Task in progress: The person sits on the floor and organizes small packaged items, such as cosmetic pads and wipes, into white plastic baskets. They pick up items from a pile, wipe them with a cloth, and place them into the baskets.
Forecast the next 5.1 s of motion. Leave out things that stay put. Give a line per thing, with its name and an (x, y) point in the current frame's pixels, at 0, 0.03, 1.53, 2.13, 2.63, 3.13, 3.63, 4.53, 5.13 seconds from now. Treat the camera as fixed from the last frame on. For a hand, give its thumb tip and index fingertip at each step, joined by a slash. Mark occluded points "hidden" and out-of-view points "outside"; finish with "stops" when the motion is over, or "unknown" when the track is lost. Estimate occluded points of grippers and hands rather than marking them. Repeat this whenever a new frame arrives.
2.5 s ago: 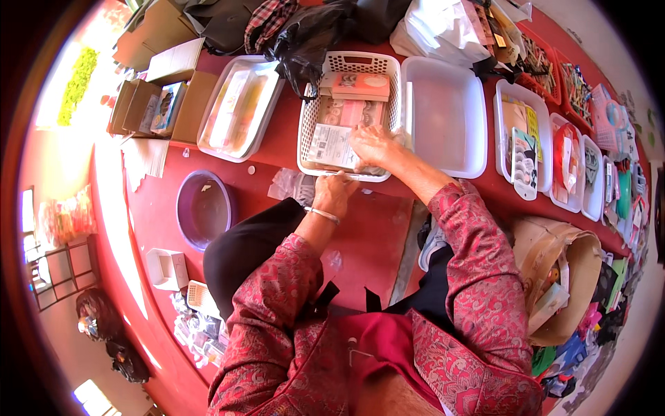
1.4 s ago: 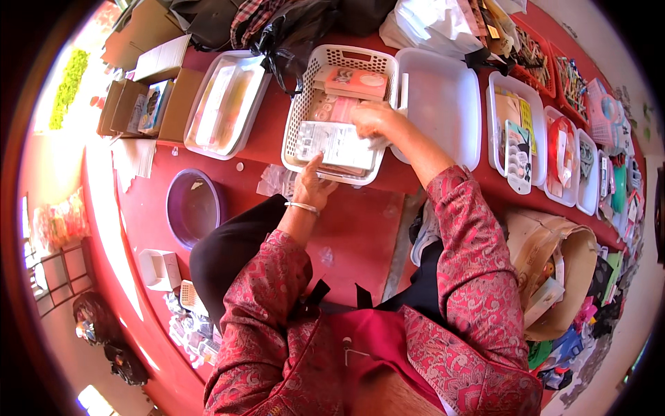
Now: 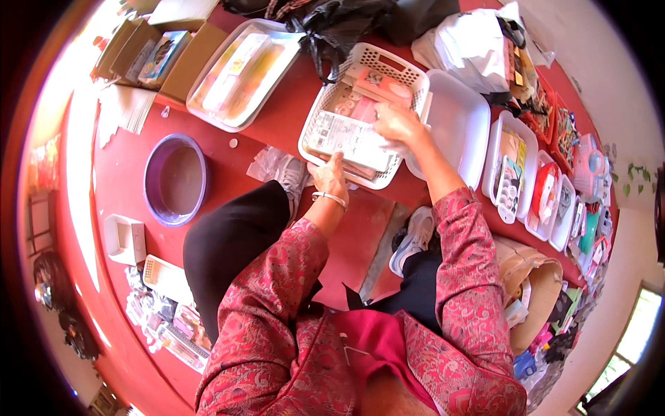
white eyelash box with printed back: (351, 140) (353, 140) (390, 100) (462, 112) (517, 177) (475, 191) (458, 182) (469, 184) (471, 188)
crumpled white wiping cloth: (395, 147) (398, 144) (464, 150) (506, 276) (492, 244) (456, 261) (453, 260) (454, 227) (461, 235)
left hand: (337, 153)/(319, 154) (336, 153)/(318, 155) (380, 135)/(335, 114) (400, 117)/(410, 110) (457, 156)/(414, 97) (476, 187)/(464, 130) (438, 163)/(454, 140) (457, 189)/(464, 154) (468, 205)/(451, 170)
right hand: (381, 126)/(380, 123) (385, 118)/(383, 116) (441, 121)/(443, 117) (559, 240)/(540, 197) (530, 210)/(523, 195) (477, 229)/(484, 206) (477, 230)/(473, 200) (479, 192)/(475, 176) (486, 193)/(480, 183)

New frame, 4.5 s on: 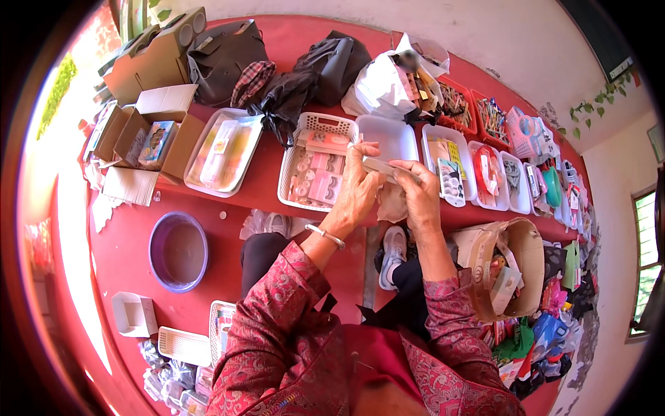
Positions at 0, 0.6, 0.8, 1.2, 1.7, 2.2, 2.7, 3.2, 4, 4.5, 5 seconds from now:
white eyelash box with printed back: (388, 170) (391, 172) (385, 174) (377, 170) (380, 173) (372, 192) (376, 206) (372, 221) (370, 221) (370, 209) (369, 211)
crumpled white wiping cloth: (392, 202) (399, 205) (395, 207) (399, 206) (394, 204) (395, 208) (400, 205) (420, 215) (409, 220) (405, 210) (437, 202)
left hand: (379, 174)/(377, 154) (386, 178)/(377, 169) (376, 175)/(370, 174) (360, 172)/(364, 165) (366, 173)/(371, 160) (369, 184)/(364, 165) (375, 176)/(374, 166) (366, 187)/(369, 181) (374, 196)/(375, 170) (373, 199)/(358, 190) (373, 217)/(374, 205)
right hand: (397, 173)/(392, 166) (402, 172)/(397, 168) (398, 173)/(394, 173) (397, 172)/(391, 169) (399, 174)/(390, 164) (396, 172)/(389, 163) (398, 174)/(388, 166) (418, 172)/(394, 179) (393, 203)/(395, 205) (383, 208)/(392, 203) (381, 222)/(394, 214)

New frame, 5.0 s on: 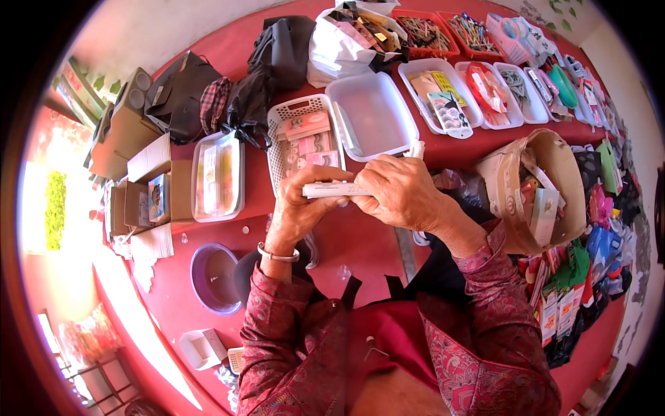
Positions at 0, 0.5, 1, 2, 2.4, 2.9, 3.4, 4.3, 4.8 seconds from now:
white eyelash box with printed back: (341, 190) (352, 179) (325, 164) (320, 179) (323, 180) (312, 171) (313, 176) (303, 168) (305, 174)
crumpled white wiping cloth: (416, 152) (370, 157) (376, 170) (381, 199) (359, 200) (359, 197) (360, 194) (345, 194) (347, 194)
left hand: (348, 194)/(344, 181) (349, 178)/(342, 171) (333, 165)/(326, 149) (335, 175)/(331, 167) (342, 171)/(338, 150) (292, 157)/(296, 146) (327, 194)/(333, 163) (309, 225)/(307, 172) (313, 205)/(329, 159)
right hand: (360, 196)/(368, 184) (367, 129)/(372, 126) (349, 150)/(353, 143) (355, 181)/(368, 188) (343, 177)/(352, 181) (347, 178)/(351, 179) (345, 175)/(352, 178) (334, 174)/(338, 177) (333, 173)/(337, 172)

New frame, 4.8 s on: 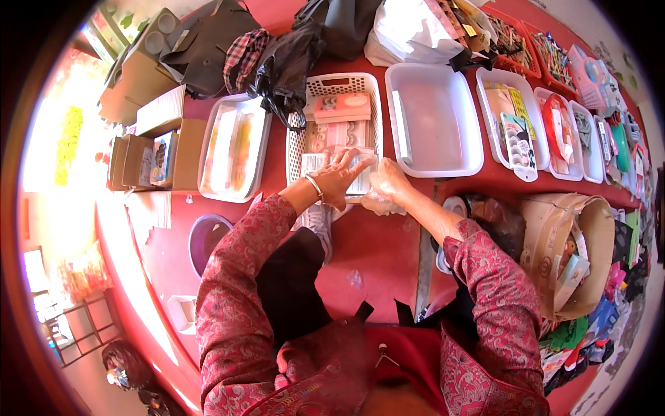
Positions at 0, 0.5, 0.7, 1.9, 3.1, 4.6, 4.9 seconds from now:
white perforated plastic basket: (335, 135) (334, 135) (333, 135) (329, 148) (326, 143) stops
white eyelash box with printed back: (339, 172) (338, 161) (339, 162) (317, 182) (319, 171) stops
white and teal false eyelash box: (519, 147) (519, 147) (519, 147) (519, 147) (519, 147) (438, 205) (436, 219)
crumpled white wiping cloth: (381, 203) (381, 202) (383, 200) (376, 198) (426, 196) (513, 234) (523, 218)
left hand: (340, 207)/(372, 158) (334, 216)/(353, 150) (345, 201)/(349, 132) (344, 226)/(345, 170) (412, 247)/(425, 231) (415, 224)/(413, 167) (433, 259)/(438, 238)
right hand: (372, 174)/(376, 173) (370, 174)/(375, 177) (370, 173)/(375, 177) (363, 173)/(366, 182) (437, 189)/(439, 185) (499, 214)/(483, 202) (521, 172)/(512, 173)

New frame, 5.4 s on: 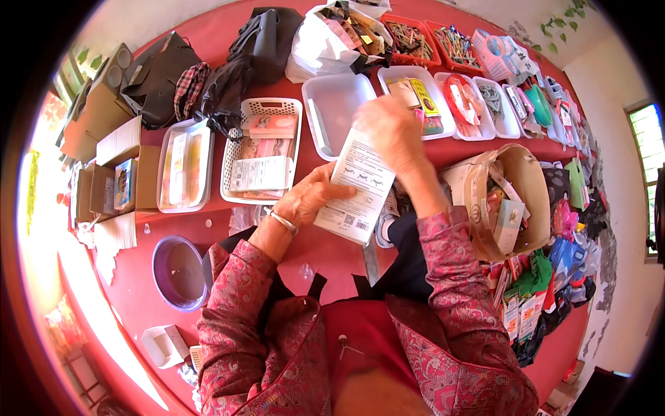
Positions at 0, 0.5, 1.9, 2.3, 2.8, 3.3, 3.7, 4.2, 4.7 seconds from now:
white and teal false eyelash box: (359, 184) (351, 143) (340, 133) (352, 156) (341, 152) (333, 153) (318, 142) (160, 159) (167, 155)
crumpled white wiping cloth: (372, 127) (393, 153) (369, 143) (444, 112) (414, 152) (367, 173) (300, 141) (304, 159) (296, 141)
left hand: (355, 190)/(363, 170) (344, 162)/(351, 146) (303, 139)/(342, 133) (312, 150)/(368, 148) (340, 161)/(345, 142) (320, 191)/(329, 161) (307, 175)/(312, 147) (176, 164)/(164, 157) (181, 160)/(170, 154)
right hand: (366, 121)/(367, 118) (402, 102)/(385, 107) (320, 173)/(328, 169) (448, 91)/(450, 87) (406, 104)/(397, 115) (342, 144)/(334, 123) (292, 112)/(299, 111) (269, 186)/(263, 155) (273, 169)/(258, 144)

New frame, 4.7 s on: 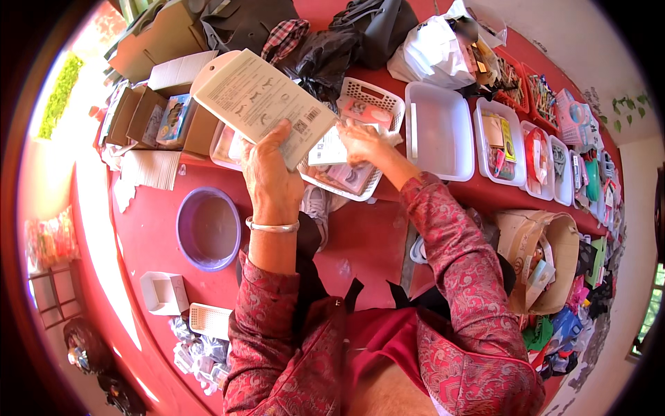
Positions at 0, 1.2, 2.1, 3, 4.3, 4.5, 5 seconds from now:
white eyelash box with printed back: (330, 149) (333, 171) (332, 141) (333, 141) (328, 142) stops
white and teal false eyelash box: (264, 107) (344, 125) (355, 157) (362, 162) (359, 158) (355, 156) (351, 157)
crumpled white wiping cloth: (389, 139) (466, 160) (432, 215) (408, 190) (384, 189) (386, 188) (376, 177)
left hand: (286, 121)/(269, 107) (341, 141)/(332, 127) (337, 154)/(325, 158) (345, 155)/(338, 133) (331, 163)/(332, 137) stops
right hand: (356, 159)/(346, 126) (458, 142)/(454, 129) (421, 195)/(422, 195) (366, 184)/(372, 173) (375, 162)/(375, 159) stops

